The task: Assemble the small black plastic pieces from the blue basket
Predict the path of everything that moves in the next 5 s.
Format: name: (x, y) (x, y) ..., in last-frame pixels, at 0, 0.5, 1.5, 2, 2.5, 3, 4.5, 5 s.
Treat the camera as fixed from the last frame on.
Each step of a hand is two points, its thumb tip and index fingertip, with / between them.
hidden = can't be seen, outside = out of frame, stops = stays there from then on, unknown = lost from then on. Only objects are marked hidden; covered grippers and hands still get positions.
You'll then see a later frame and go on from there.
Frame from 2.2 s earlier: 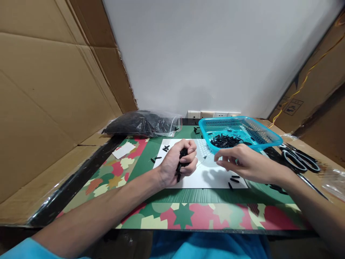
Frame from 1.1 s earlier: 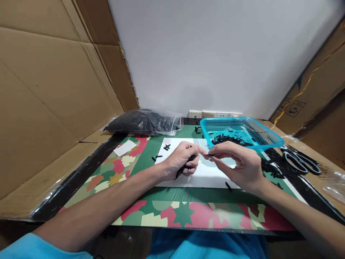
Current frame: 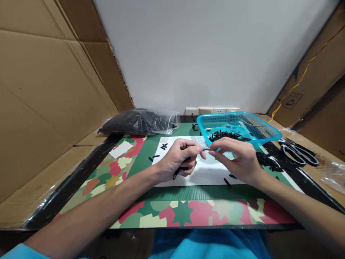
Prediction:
handful of black plastic pieces: (182, 164) (182, 165) (184, 163) (185, 163) (185, 164) (185, 164) (188, 168) (188, 167)
left hand: (203, 147)/(203, 159) (203, 148)/(202, 159) (202, 146)/(197, 161) (202, 146)/(198, 161) (204, 148)/(194, 163) (203, 148)/(194, 161) (205, 141)/(202, 158) (205, 144)/(200, 160)

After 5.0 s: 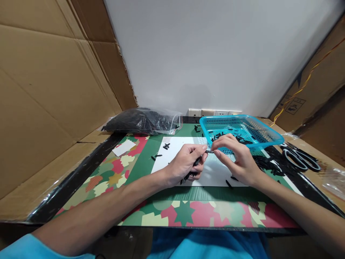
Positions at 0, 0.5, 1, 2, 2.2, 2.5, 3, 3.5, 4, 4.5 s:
small black plastic piece: (209, 151) (210, 152) (210, 152) (209, 152) (210, 151) (209, 152) (210, 152) (218, 141) hidden hidden
left hand: (209, 145)/(203, 161) (209, 144)/(202, 161) (211, 146)/(203, 162) (209, 145)/(200, 163) (209, 145)/(201, 162) (210, 146)/(202, 162) (210, 146)/(201, 163) (207, 143)/(204, 162) (207, 142)/(207, 158) (209, 145)/(213, 150)
right hand: (216, 152)/(214, 154) (218, 153)/(215, 154) (215, 155)/(214, 154) (217, 154)/(214, 154) (218, 152)/(215, 154) (217, 153)/(214, 154) (215, 154)/(213, 154) (222, 144)/(220, 144) (216, 158)/(212, 158) (212, 159)/(205, 159)

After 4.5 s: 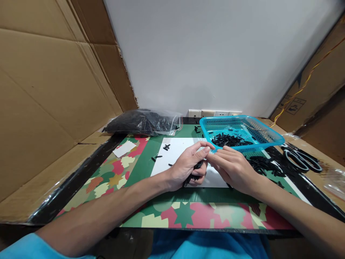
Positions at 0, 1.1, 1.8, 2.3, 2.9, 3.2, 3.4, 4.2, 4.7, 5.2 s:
handful of black plastic pieces: (194, 170) (193, 170) (194, 171) (194, 170) (194, 170) (194, 169) (194, 169) (193, 171) (175, 141) (183, 156)
small black plastic piece: hidden (212, 152) (213, 150) (211, 151) (211, 151) (213, 150) (213, 150) (212, 151) (190, 143) hidden
left hand: (209, 147)/(213, 151) (209, 147)/(206, 155) (210, 148)/(207, 154) (209, 146)/(206, 155) (210, 145)/(206, 154) (209, 146)/(206, 151) (210, 147)/(208, 150) (210, 148)/(207, 150) (192, 141)/(188, 143) (200, 137)/(198, 146)
right hand: (212, 160)/(205, 160) (219, 155)/(215, 154) (219, 153)/(217, 152) (218, 155)/(215, 154) (219, 154)/(216, 153) (220, 153)/(217, 153) (221, 153)/(217, 153) (220, 154)/(218, 154) (222, 155)/(218, 155) (213, 158)/(211, 158)

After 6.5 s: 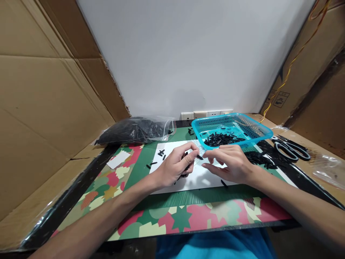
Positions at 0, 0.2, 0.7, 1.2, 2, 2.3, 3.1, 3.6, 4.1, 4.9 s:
handful of black plastic pieces: (185, 165) (185, 167) (185, 170) (178, 164) (176, 161) (178, 163) (180, 164) stops
small black plastic piece: (199, 157) (202, 157) (202, 155) (192, 143) (189, 144) (192, 146) (196, 148) (197, 149) (198, 150) (199, 151)
thin metal tweezers: (183, 175) (183, 175) (183, 175) (183, 175) (192, 195) (229, 136) (236, 166) (236, 166) (234, 177) (236, 178)
left hand: (198, 152)/(196, 158) (200, 153)/(197, 159) (199, 152)/(196, 162) (191, 140)/(188, 150) (189, 142)/(186, 151) (191, 144)/(188, 153) (194, 148)/(191, 155) (196, 151)/(194, 157) (198, 150)/(195, 159) (198, 150)/(194, 160)
right hand: (205, 164)/(205, 160) (207, 160)/(206, 160) (210, 157)/(207, 158) (200, 171)/(191, 168) (206, 178)/(210, 183) (213, 152)/(215, 150) (212, 156)/(210, 157) (212, 157)/(211, 159) (210, 160)/(209, 167) (209, 161)/(210, 168)

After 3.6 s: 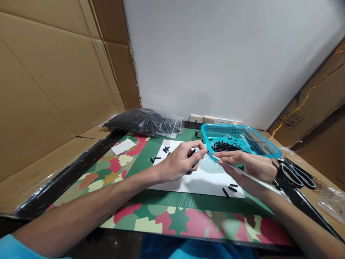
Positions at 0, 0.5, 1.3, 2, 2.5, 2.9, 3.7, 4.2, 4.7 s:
handful of black plastic pieces: (190, 163) (190, 162) (191, 164) (187, 171) (186, 167) (187, 168) stops
thin metal tweezers: (250, 176) (246, 187) (247, 189) (239, 195) (253, 184) (252, 182) (250, 183) (235, 198) (259, 184)
right hand: (223, 163)/(222, 165) (219, 165)/(218, 172) (218, 166)/(218, 173) (221, 163)/(219, 170) (221, 164)/(225, 173) (219, 165)/(225, 174) (218, 165)/(221, 174) (220, 170)/(219, 181) (229, 157)/(228, 163)

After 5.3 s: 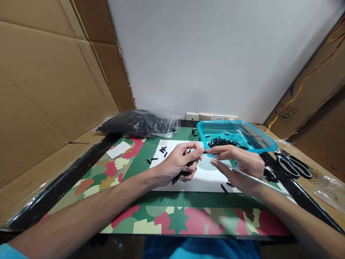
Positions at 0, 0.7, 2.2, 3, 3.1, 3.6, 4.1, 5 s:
small black plastic piece: (205, 152) (206, 152) (201, 146) (205, 151) (205, 151) (204, 150) (203, 151) (203, 146)
thin metal tweezers: (249, 176) (249, 175) (249, 178) (250, 173) (250, 173) (233, 194) (223, 196) (248, 192)
left hand: (203, 150)/(197, 159) (203, 151)/(197, 158) (199, 143)/(194, 155) (204, 149)/(198, 157) (204, 149)/(198, 158) (205, 149)/(199, 158) (202, 147)/(198, 157) (201, 144)/(197, 155)
right hand: (214, 163)/(218, 167) (214, 161)/(219, 165) (220, 151)/(220, 155) (215, 161)/(218, 163) (214, 161)/(217, 164) (215, 166)/(208, 171) (210, 169)/(204, 171) (216, 161)/(217, 164)

